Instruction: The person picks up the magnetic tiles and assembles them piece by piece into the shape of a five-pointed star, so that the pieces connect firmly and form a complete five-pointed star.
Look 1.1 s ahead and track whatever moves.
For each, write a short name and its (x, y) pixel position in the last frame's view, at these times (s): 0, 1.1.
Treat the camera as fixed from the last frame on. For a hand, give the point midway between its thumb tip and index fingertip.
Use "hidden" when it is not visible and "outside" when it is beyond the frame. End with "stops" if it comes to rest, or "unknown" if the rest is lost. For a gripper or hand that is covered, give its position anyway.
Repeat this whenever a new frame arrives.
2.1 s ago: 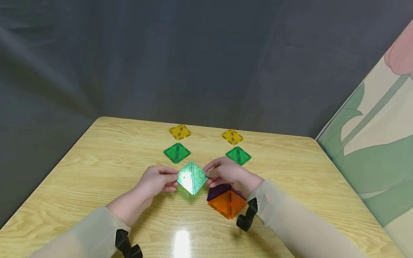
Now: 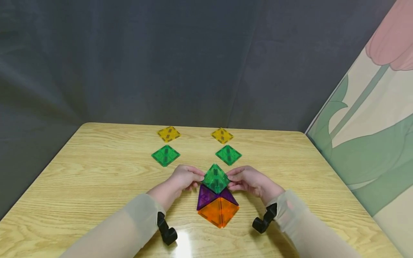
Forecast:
left hand: (209, 177) (161, 151)
right hand: (232, 177) (220, 153)

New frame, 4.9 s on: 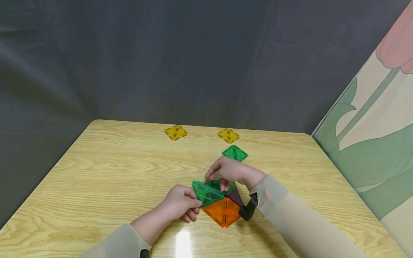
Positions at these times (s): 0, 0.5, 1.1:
green diamond magnetic tile pair: (235, 153) (235, 153) (214, 154)
left hand: (206, 205) (193, 168) (203, 142)
right hand: (213, 176) (258, 151) (233, 153)

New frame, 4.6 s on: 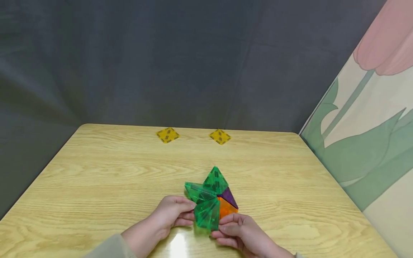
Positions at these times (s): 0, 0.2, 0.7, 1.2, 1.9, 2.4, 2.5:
green diamond magnetic tile pair: (216, 181) (216, 181) (216, 181) (216, 181) (208, 176) stops
green diamond magnetic tile pair: (199, 192) (199, 192) (199, 192) (197, 190) (187, 168) stops
green diamond magnetic tile pair: (207, 214) (207, 214) (206, 214) (202, 212) (173, 185) stops
orange and purple magnetic tile pyramid: (226, 204) (226, 204) (226, 204) (223, 206) (195, 195) stops
left hand: (202, 206) (202, 206) (197, 207) (196, 228) (173, 202) (134, 145) (142, 141)
right hand: (225, 224) (225, 224) (232, 215) (242, 201) (216, 201) (215, 155) (208, 146)

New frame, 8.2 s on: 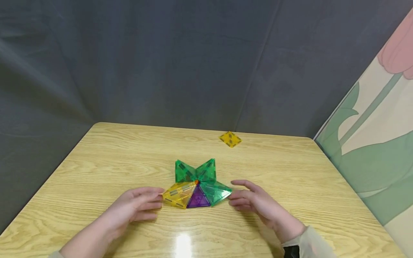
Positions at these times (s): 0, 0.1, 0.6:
left hand: (163, 187) (158, 178) unknown
right hand: (241, 184) (249, 179) unknown

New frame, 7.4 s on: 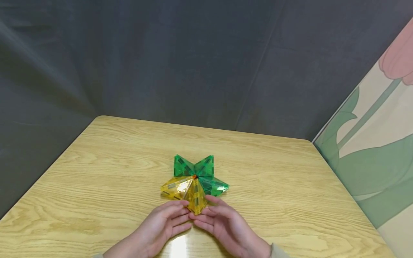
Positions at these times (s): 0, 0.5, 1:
left hand: (191, 204) (161, 188) (165, 184)
right hand: (212, 202) (232, 197) (235, 183)

